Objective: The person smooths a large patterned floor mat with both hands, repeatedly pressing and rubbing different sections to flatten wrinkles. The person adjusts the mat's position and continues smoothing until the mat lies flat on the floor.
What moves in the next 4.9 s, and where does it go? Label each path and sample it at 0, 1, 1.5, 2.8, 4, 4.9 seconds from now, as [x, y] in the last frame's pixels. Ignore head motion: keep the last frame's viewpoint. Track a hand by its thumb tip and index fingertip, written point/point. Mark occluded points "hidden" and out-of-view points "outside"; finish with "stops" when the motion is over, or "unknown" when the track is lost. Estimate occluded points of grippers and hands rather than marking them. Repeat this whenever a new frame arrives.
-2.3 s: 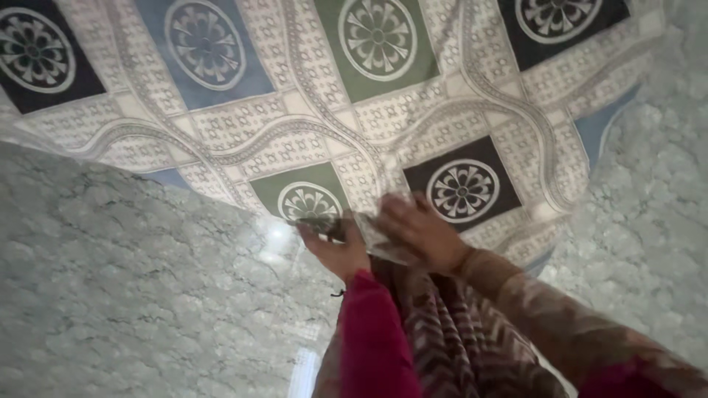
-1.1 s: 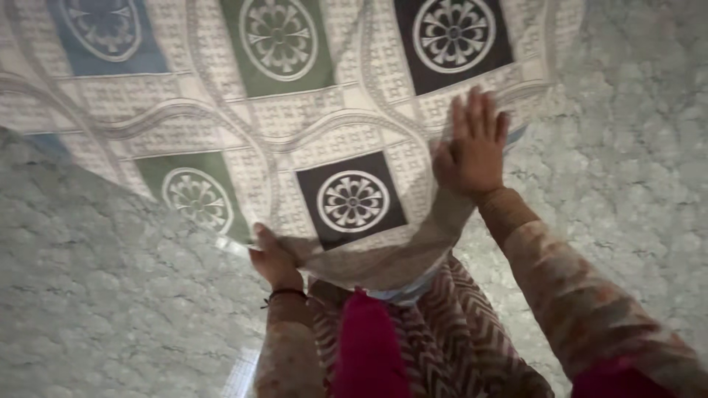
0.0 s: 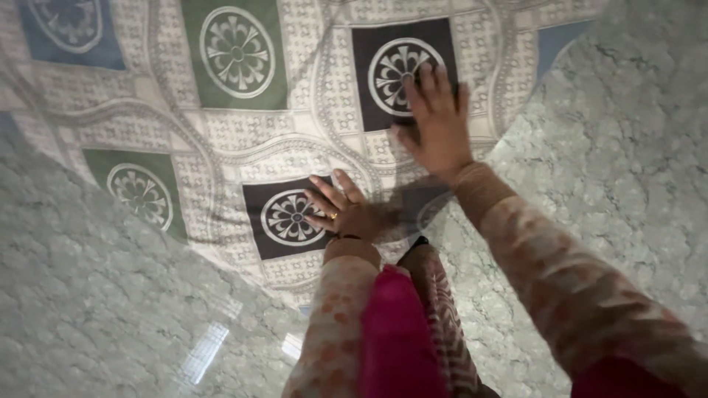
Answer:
large patterned sheet: [288, 122] [265, 103] [255, 95] [336, 32] outside outside
left hand: [405, 207]/[332, 172] [403, 201]/[339, 171] [405, 209]/[347, 167] [455, 58]/[386, 17] outside outside
right hand: [399, 126]/[414, 78] [522, 85]/[577, 60] [314, 170]/[295, 133] outside outside outside

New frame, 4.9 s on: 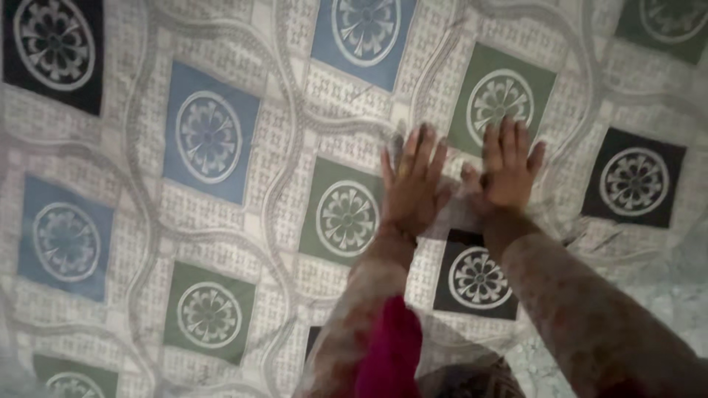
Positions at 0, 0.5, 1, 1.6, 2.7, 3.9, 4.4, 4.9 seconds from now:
large patterned sheet: [310, 188] [386, 104] [420, 39] outside outside outside outside outside
left hand: [448, 187]/[437, 142] [440, 44]/[398, 12] [450, 26]/[404, 1] [447, 32]/[401, 10] [443, 37]/[401, 15] outside outside outside
right hand: [466, 167]/[494, 125] [463, 178]/[485, 137] outside outside outside outside outside outside

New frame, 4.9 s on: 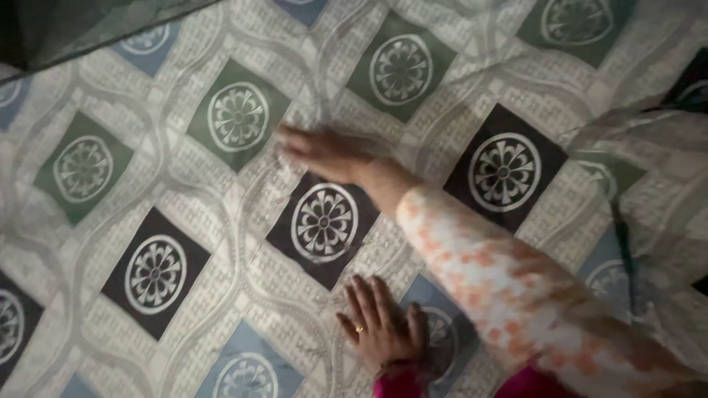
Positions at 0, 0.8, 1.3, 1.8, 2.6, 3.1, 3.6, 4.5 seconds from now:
large patterned sheet: [321, 221] [317, 215] [321, 219] [324, 219] [332, 219] [323, 232] [331, 244] [347, 238]
pillow in patterned cover: [669, 210] [669, 210] [669, 210] [669, 210] [669, 210] [669, 210] [693, 247] outside
right hand: [301, 146]/[301, 117] [292, 136]/[292, 95] [399, 183]/[376, 146] [401, 279]/[380, 239] [532, 198]/[566, 151] [538, 247]/[542, 225] unknown

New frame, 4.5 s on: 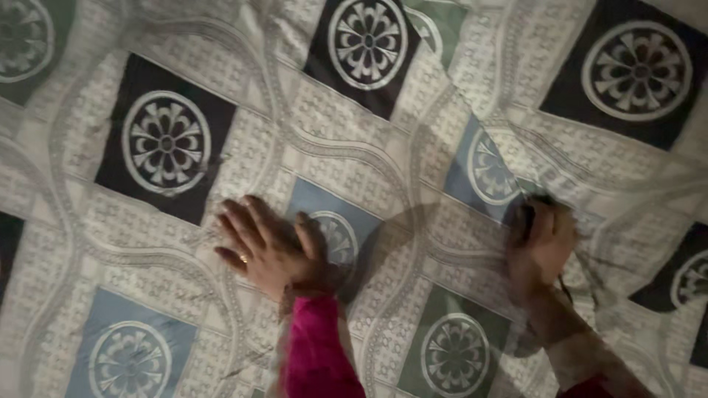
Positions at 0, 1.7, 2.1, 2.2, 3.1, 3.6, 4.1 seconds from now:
pillow in patterned cover: [603, 122] [674, 169] outside outside outside outside outside
left hand: [299, 209]/[244, 192] [302, 208]/[242, 195] [442, 235]/[400, 213] [507, 253]/[466, 226] [576, 312]/[544, 312] [558, 341]/[537, 342] [660, 223]/[626, 204]
right hand: [521, 215]/[533, 203] [693, 189]/outside [699, 188]/outside [701, 187]/outside outside outside outside

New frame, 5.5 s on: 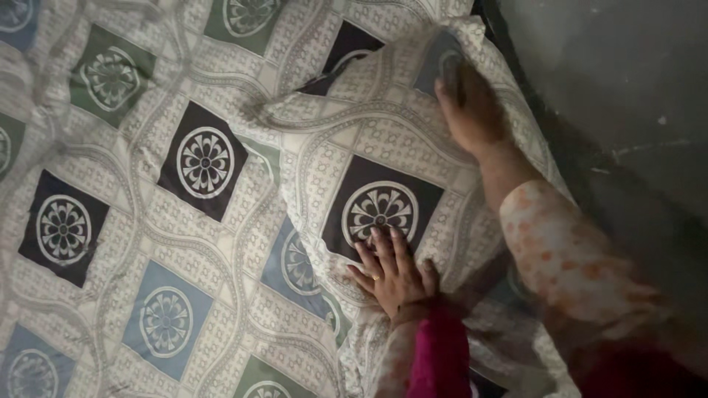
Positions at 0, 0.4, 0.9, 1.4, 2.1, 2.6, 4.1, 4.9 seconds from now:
pillow in patterned cover: [404, 210] [403, 204] [402, 207] [402, 205] [404, 212] [401, 213] [396, 222] [414, 252]
left hand: [427, 260]/[393, 228] [427, 260]/[393, 228] [428, 259]/[394, 228] [429, 257]/[397, 227] [426, 258]/[394, 229] [426, 257]/[396, 226] [364, 229]/[320, 205] [391, 376]/[347, 342]
right hand: [437, 85]/[455, 70] [316, 137]/[332, 89] [381, 51]/[393, 61] [354, 157]/[370, 102] [430, 108]/[449, 61] [442, 182]/[471, 143] [450, 169]/[473, 141] [534, 305]/[552, 275]

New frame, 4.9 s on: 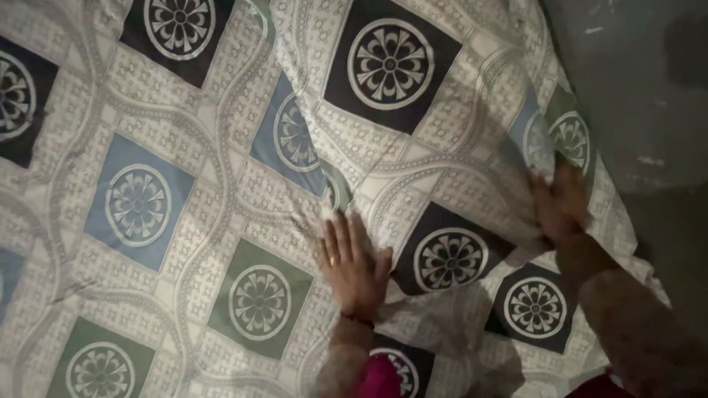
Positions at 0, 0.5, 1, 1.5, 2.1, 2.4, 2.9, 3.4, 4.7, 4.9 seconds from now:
pillow in patterned cover: [415, 122] [426, 134] [417, 140] [417, 142] [418, 150] [417, 144] [408, 147] [412, 155] [402, 89] [405, 96]
left hand: [391, 247]/[346, 216] [393, 278]/[373, 285] [374, 307]/[354, 305] [371, 312]/[351, 306] [447, 212]/[442, 181] [469, 254]/[464, 211] [434, 321]/[428, 292] [345, 306]/[336, 274] [447, 141]/[417, 106] [448, 138]/[418, 102]
right hand: [530, 168]/[545, 143] [571, 196]/[570, 190] [576, 251]/[573, 251] [558, 245]/[566, 239] [491, 176]/[528, 147] [497, 196]/[546, 174] [511, 263]/[557, 243] [476, 175]/[521, 144] [457, 43]/outside [491, 50]/[501, 20]

